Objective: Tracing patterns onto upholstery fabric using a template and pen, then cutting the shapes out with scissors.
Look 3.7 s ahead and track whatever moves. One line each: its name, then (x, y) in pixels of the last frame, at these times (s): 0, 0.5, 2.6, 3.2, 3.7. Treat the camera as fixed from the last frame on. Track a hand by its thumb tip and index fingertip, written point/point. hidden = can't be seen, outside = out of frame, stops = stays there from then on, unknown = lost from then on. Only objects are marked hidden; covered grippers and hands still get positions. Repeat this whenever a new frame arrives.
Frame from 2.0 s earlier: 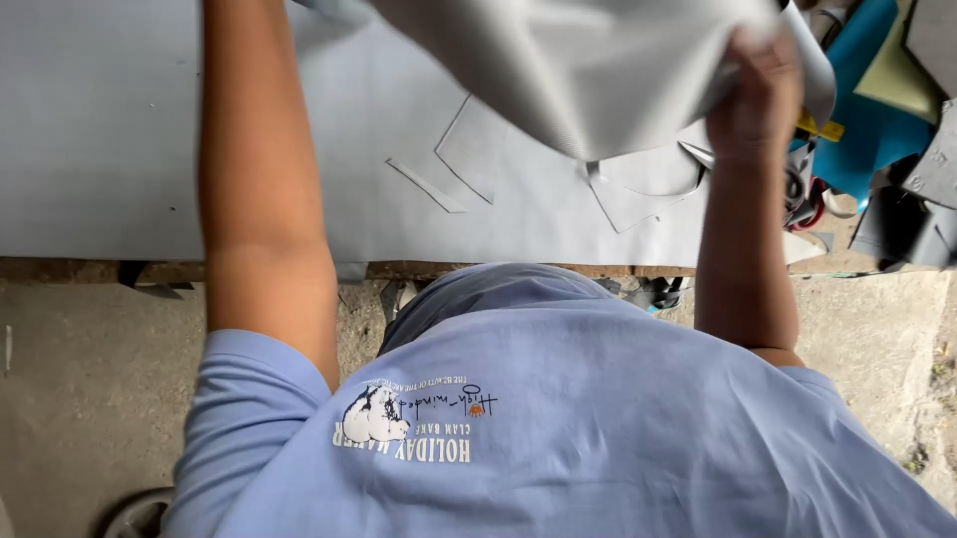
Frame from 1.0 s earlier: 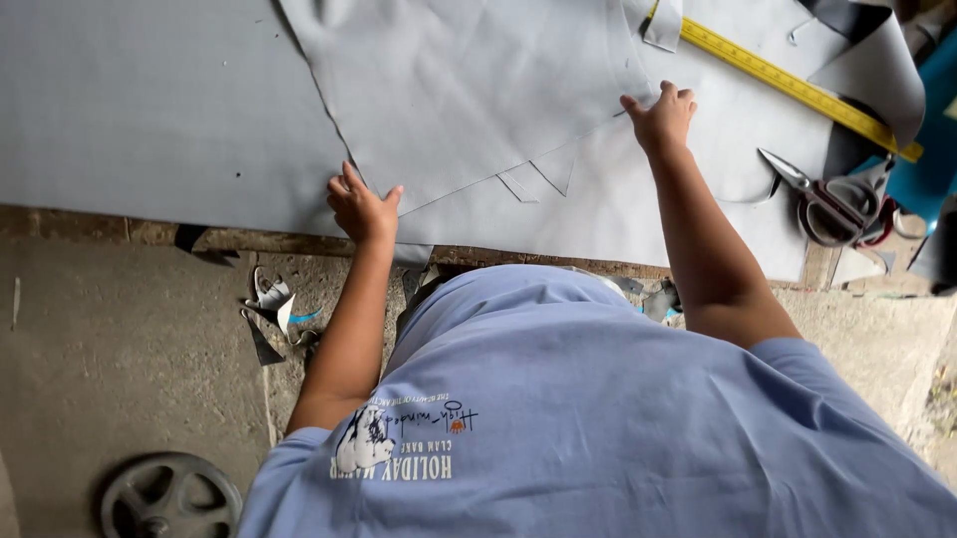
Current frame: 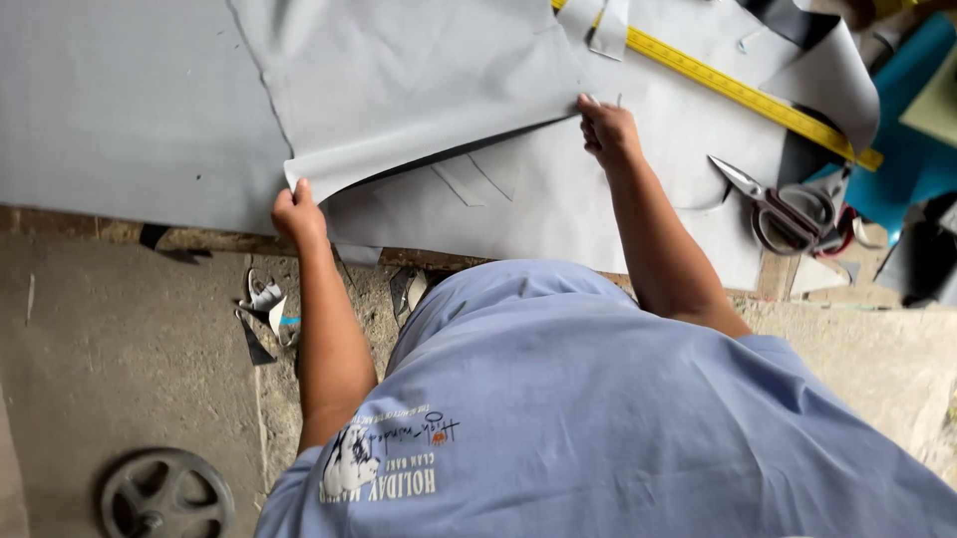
large gray upholstery fabric sheet: (419, 60) (508, 37) (503, 145) (521, 115) (521, 115)
dark shield-shaped template: hidden hidden hidden (411, 174) (438, 169)
left hand: (303, 179)/(304, 191) (408, 225)/(398, 241) (438, 257)/(419, 247) (388, 235)/(370, 240) (390, 207)/(361, 195)
right hand: (581, 89)/(595, 113) (760, 92)/(760, 100) (849, 68)/(852, 96) (550, 199)/(556, 183) (792, 158)/(804, 155)

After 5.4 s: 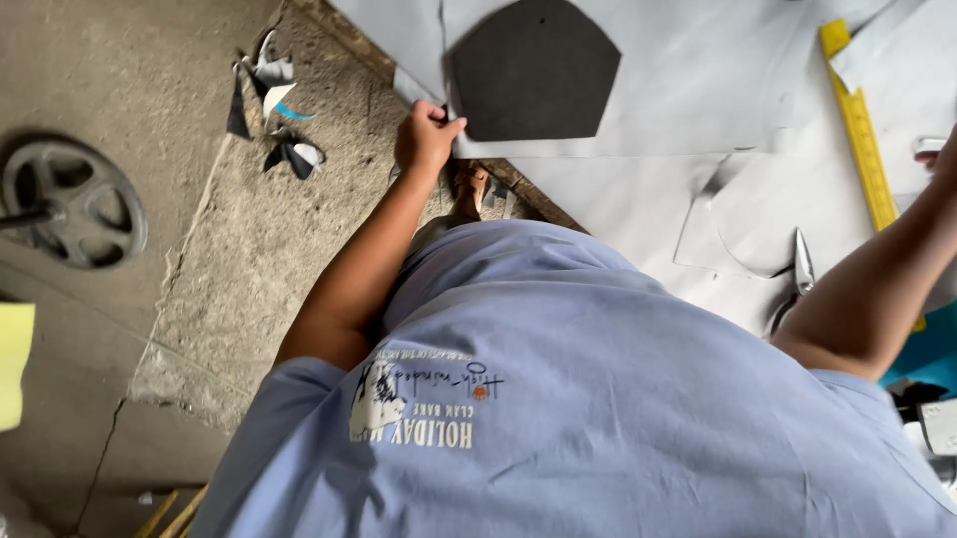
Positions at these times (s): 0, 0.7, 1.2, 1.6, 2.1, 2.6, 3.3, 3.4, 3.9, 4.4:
dark shield-shaped template: (534, 73) (534, 73) (534, 52) (526, 67) (528, 63) (530, 61) (534, 63) (535, 62) (535, 62) (530, 88)
ballpoint pen: hidden (834, 1) (629, 50) (619, 76) (620, 73) (618, 71) (615, 74) (616, 74) (616, 74) (693, 26)
left hand: (463, 121)/(445, 121) (475, 104)/(467, 113) (468, 46)/(461, 21) (462, 68)/(454, 40) (464, 64)/(454, 41) (464, 66)/(453, 45) (463, 67)/(452, 46) (463, 67)/(453, 46) (471, 56)/(471, 49) (541, 132)/(543, 117)
right hand: outside (849, 2)/outside (622, 41)/(640, 21) (606, 78)/(623, 54) (605, 74)/(622, 47) (603, 70)/(620, 48) (603, 73)/(616, 45) (603, 73)/(614, 40) (603, 75)/(613, 42) (636, 17)/(618, 9)

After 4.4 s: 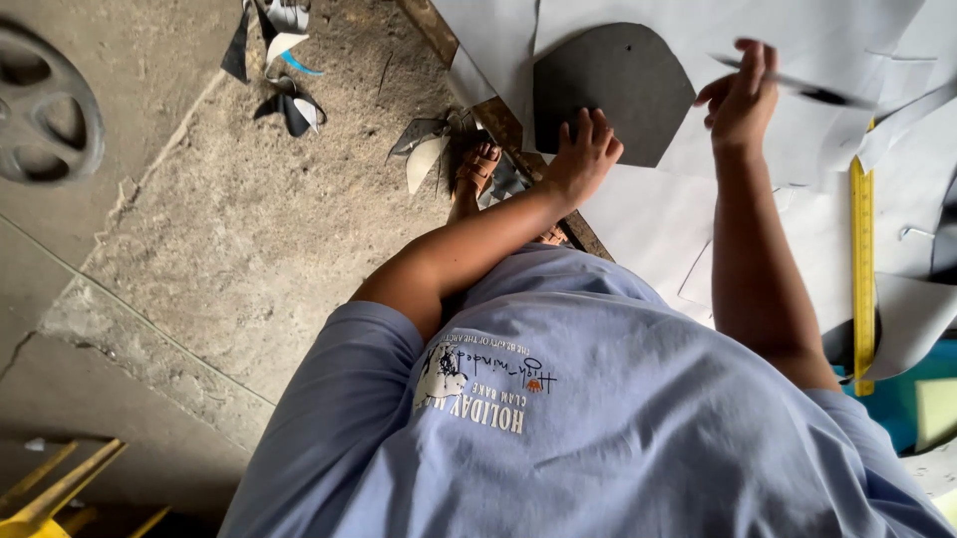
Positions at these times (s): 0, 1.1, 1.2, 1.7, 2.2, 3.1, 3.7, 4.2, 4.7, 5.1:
large gray upholstery fabric sheet: (718, 37) (718, 37) (718, 37) (718, 37) (718, 37) (718, 37) (718, 37) (701, 100) outside (704, 25)
dark shield-shaped template: (613, 94) (613, 94) (613, 94) (613, 94) (613, 94) (606, 122) hidden hidden hidden hidden
ballpoint pen: (792, 84) hidden hidden (599, 11) (722, 124) (706, 180) (924, 228) (866, 241) (818, 252) (818, 252)
scissors with maroon handles: (803, 342) (803, 342) (803, 342) (803, 342) (803, 342) (803, 342) (803, 342) (803, 342) (734, 304) (661, 263)
left hand: (601, 148)/(606, 134) (601, 138)/(622, 113) (607, 122)/(616, 111) (591, 114)/(602, 110) (584, 122)/(608, 108) (583, 108)/(597, 47) (543, 61)/(536, 32) (530, 122)/(514, 127) (531, 135)/(514, 115) (536, 138)/(542, 133)
right hand: (740, 62)/(722, 50) (534, 22)/(550, 42) (533, 28)/(546, 47) (585, 18)/(587, 31) (695, 106)/(690, 116) (696, 159)/(699, 159) (905, 202)/(915, 222) (790, 355)/(825, 357) unknown

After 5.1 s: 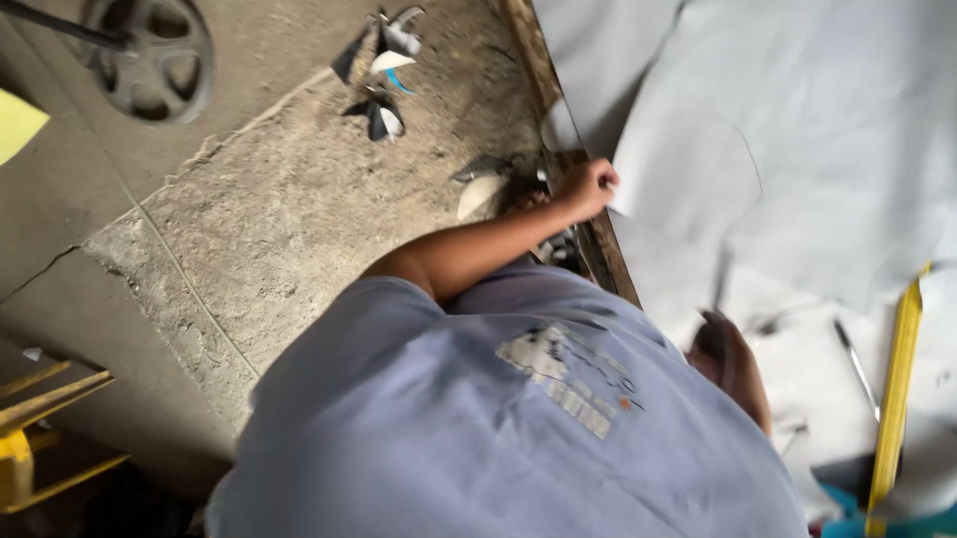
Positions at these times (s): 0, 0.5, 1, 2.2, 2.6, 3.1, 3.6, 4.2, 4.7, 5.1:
large gray upholstery fabric sheet: (800, 127) (786, 189) (783, 186) (772, 194) (741, 183) (748, 181) (764, 181) (778, 144) stops
scissors with maroon handles: (715, 321) (657, 240) (640, 222) (766, 292) (743, 278) (740, 268) (736, 248) (778, 235) (807, 211) (807, 182)
left hand: (611, 191)/(619, 188) (611, 203)/(610, 193) (611, 204)/(611, 194) (659, 236)/(671, 225) (686, 232)/(692, 240) (686, 233)/(682, 240) (679, 243)/(673, 245) (671, 252)/(709, 233) (679, 249)/(713, 235) (679, 251)/(710, 236)
right hand: (694, 358)/(707, 315) (622, 260)/(612, 276) (609, 235)/(606, 251) (693, 307)/(668, 340) (686, 270)/(663, 285) (686, 265)/(660, 281) (701, 237)/(677, 255) (723, 248)/(715, 264) (736, 250)/(735, 261) (737, 230)/(738, 237)

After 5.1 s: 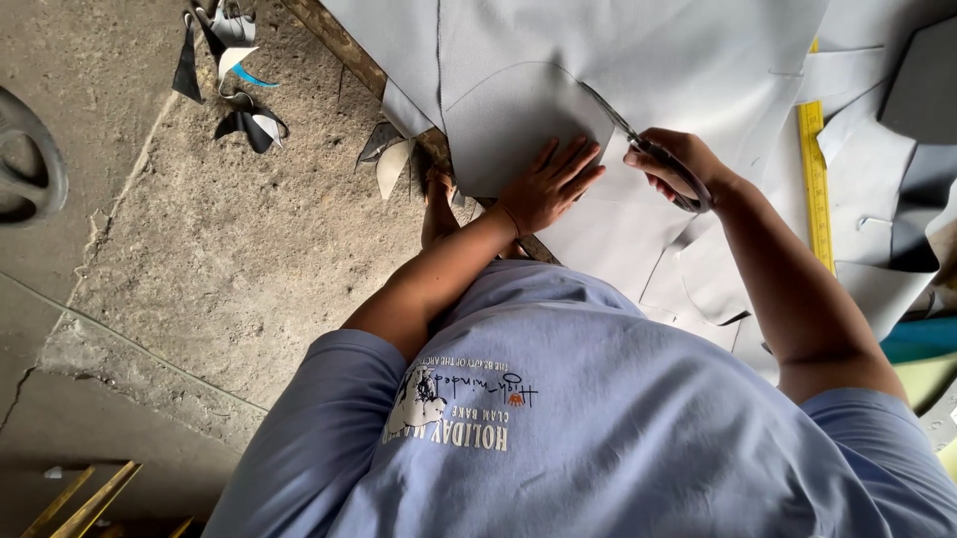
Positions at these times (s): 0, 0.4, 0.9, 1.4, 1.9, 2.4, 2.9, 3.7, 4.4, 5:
scissors with maroon handles: (643, 145) (635, 124) (626, 88) (566, 56) (509, 81) (874, 168) (652, 245) (629, 242) (668, 246) (776, 297)
shield-shaped gray fabric piece: hidden hidden hidden hidden (532, 145) (756, 83) (632, 140) (638, 157) (644, 152) (783, 168)
left hand: (583, 189)/(605, 167) (583, 192)/(604, 170) (585, 193)/(607, 170) (585, 193)/(609, 173) (585, 205)/(613, 190) (720, 113)/(763, 116) (564, 136)/(579, 141) (611, 142)/(655, 115) (622, 158)/(618, 115) (731, 183)/(754, 94)
right hand: (625, 160)/(632, 161) (614, 140)/(622, 133) (603, 114)/(620, 108) (555, 94)/(571, 82) (491, 113)/(510, 98) (861, 158)/(838, 172) (642, 237)/(640, 245) (610, 234)/(622, 241) (657, 237)/(647, 236) (758, 317)/(747, 277)

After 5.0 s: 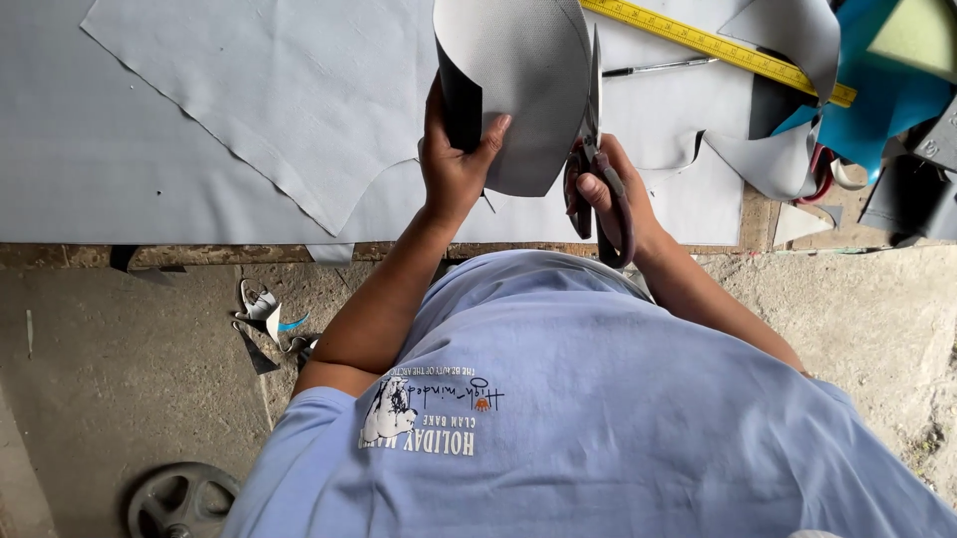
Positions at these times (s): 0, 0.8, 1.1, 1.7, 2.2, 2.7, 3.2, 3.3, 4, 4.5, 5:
scissors with maroon handles: (592, 152) (609, 186) (617, 169) (634, 162) (654, 151) (715, 102) outside outside (909, 12) (737, 108) (531, 80)
shield-shaped gray fabric piece: (516, 82) (523, 102) (531, 110) (543, 123) (547, 166) (608, 131) outside outside (816, 49) (682, 147) (527, 133)
left hand: (503, 121)/(445, 74) (511, 140)/(434, 40) (517, 163)/(455, 40) (516, 181)/(489, 50) (522, 213)/(530, 92) (550, 159)/(544, 104) (444, 154)/(404, 123) (439, 152)/(399, 126) (404, 145)/(379, 120) (436, 121)/(401, 98) (250, 130)/(214, 104)
right hand: (583, 179)/(575, 158) (595, 204)/(590, 189) (599, 200)/(598, 170) (616, 192)/(614, 165) (631, 178)/(635, 155) (672, 133)/(694, 97) outside outside (856, 41)/(877, 12) (725, 147)/(724, 110) (527, 122)/(523, 79)

